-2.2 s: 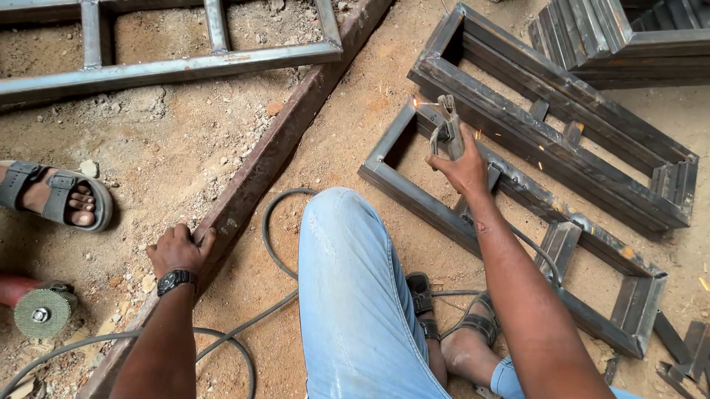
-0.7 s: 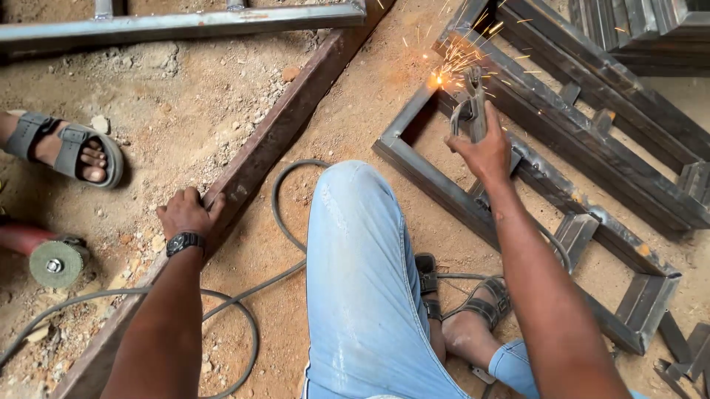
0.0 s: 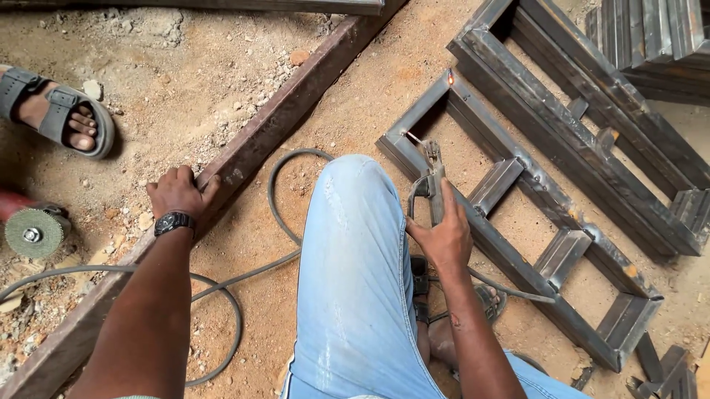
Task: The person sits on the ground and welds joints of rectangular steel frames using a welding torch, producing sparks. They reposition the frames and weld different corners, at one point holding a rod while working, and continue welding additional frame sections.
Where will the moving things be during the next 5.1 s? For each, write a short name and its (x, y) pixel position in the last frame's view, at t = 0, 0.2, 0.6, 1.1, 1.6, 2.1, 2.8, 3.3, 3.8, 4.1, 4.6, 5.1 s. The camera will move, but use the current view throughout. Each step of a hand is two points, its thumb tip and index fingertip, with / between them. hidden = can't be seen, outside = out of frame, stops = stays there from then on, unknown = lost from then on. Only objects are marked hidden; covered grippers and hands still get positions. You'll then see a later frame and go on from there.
welding electrode holder: (434, 183) (432, 181) (430, 177) (428, 178) (428, 176) (428, 174) (425, 176) (425, 176) (425, 173) (423, 174) (421, 172) (416, 175)
right hand: (400, 220)/(446, 178) (399, 220)/(445, 178) (397, 217)/(441, 174) (400, 217)/(441, 173) (399, 216)/(439, 172) (400, 214)/(442, 171) (397, 215)/(439, 171) (399, 216)/(439, 171) (401, 215)/(441, 170) (400, 214)/(438, 170) (398, 216)/(436, 169) (397, 215)/(431, 167)

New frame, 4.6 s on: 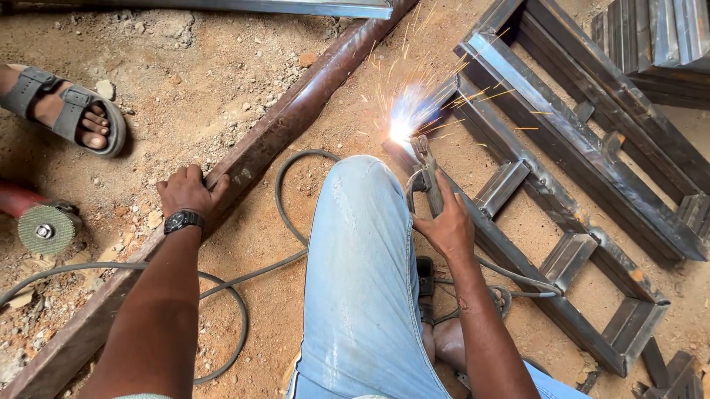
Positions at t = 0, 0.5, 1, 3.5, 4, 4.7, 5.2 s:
welding electrode holder: (426, 175) (422, 178) (427, 166) hidden hidden outside outside
ladder-shaped rectangular steel frame: (526, 215) (526, 215) (526, 215) (526, 215) (526, 215) (531, 210) (494, 200)
left hand: (227, 176)/(199, 181) (218, 172)/(190, 175) (219, 172)/(191, 174) (415, 178)/(401, 170) (466, 156)/(453, 151) (456, 241)/(481, 218) (448, 221)/(451, 218)

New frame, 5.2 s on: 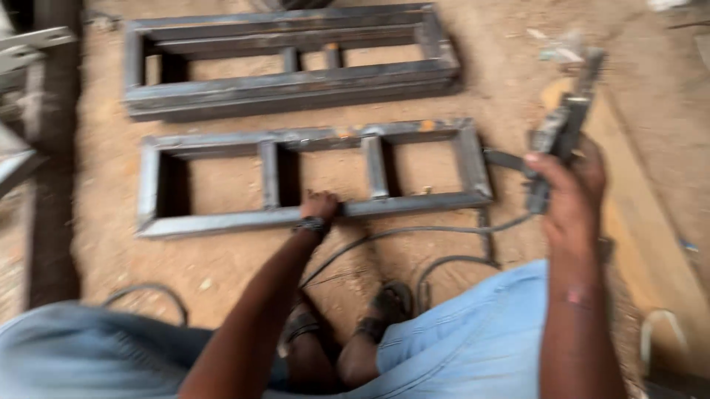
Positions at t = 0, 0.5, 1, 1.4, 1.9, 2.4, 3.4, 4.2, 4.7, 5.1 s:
welding electrode holder: (561, 135) (595, 150) (576, 170) (586, 162) (583, 168) (559, 153) (541, 147) (540, 147) (538, 148) (535, 152)
ladder-shaped rectangular steel frame: (316, 175) (336, 183) (324, 182) (323, 191) (298, 208) (283, 227) (293, 238) (294, 244) (302, 236) (303, 238)
left hand: (332, 205)/(333, 199) (313, 179)/(310, 167) (311, 148)/(302, 106) (298, 141)/(302, 130) (296, 126)/(295, 108) (313, 149)/(301, 114) (321, 149)/(304, 113) stops
right hand: (534, 157)/(557, 130) (560, 165)/(587, 142) (550, 177)/(590, 159) (553, 173)/(597, 151) (553, 174)/(595, 158) (523, 176)/(581, 150) (502, 177)/(561, 146) (501, 176)/(559, 145) (497, 180)/(558, 147) (495, 183)/(556, 149)

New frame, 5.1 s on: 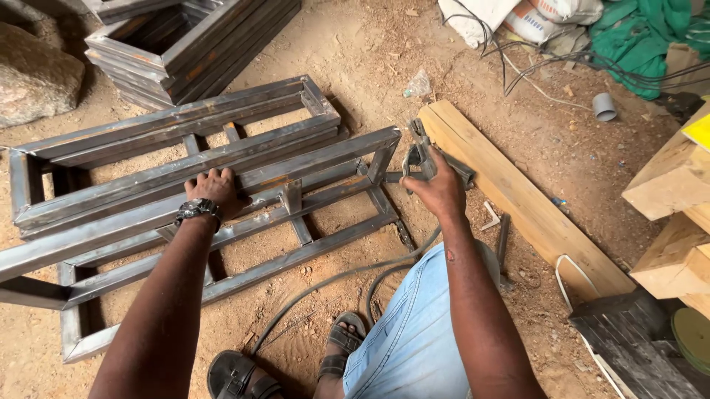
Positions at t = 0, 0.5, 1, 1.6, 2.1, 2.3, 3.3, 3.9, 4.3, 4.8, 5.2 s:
welding electrode holder: (420, 152) (418, 150) (423, 150) (441, 163) (432, 142) (427, 141) stops
right hand: (401, 185)/(435, 146) (399, 184)/(430, 141) (405, 187)/(435, 145) (430, 166)/(436, 153) (413, 175)/(445, 138) stops

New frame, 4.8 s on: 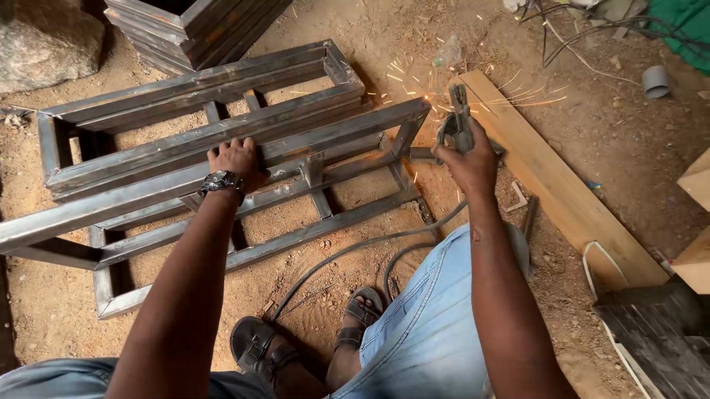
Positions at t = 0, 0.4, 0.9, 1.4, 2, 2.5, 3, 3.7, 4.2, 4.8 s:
right hand: (438, 150)/(474, 118) (436, 151)/(472, 120) (437, 149)/(455, 118) (437, 152)/(471, 119) (437, 149)/(473, 116) (436, 151)/(463, 119) (437, 151)/(474, 119) (438, 150)/(464, 119) (436, 153)/(474, 122) (440, 151)/(477, 119)

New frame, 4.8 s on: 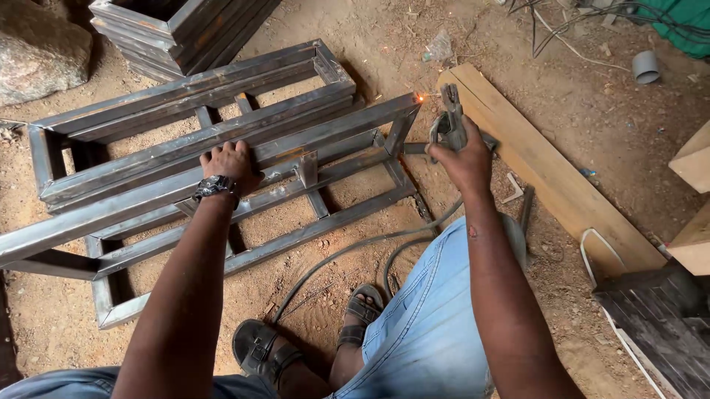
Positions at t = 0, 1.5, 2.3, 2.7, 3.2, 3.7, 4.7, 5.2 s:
welding electrode holder: (451, 119) (453, 119) (458, 110) (458, 119) (319, 130) (68, 185) (81, 192) (79, 195)
ladder-shaped rectangular steel frame: (231, 193) (232, 193) (228, 195) (224, 210) (164, 251) stops
left hand: (264, 177)/(243, 151) (263, 176)/(242, 152) (262, 175)/(238, 148) (254, 184)/(239, 155) (220, 170)/(183, 162) (82, 195)/(102, 179) (95, 200)/(106, 198) (96, 199)/(105, 192)
right hand: (433, 148)/(468, 115) (429, 148)/(461, 115) (439, 129)/(476, 111) (444, 117)/(468, 93) (318, 160)/(318, 108) (102, 193)/(50, 162) (118, 194)/(62, 167) (116, 197)/(58, 172)

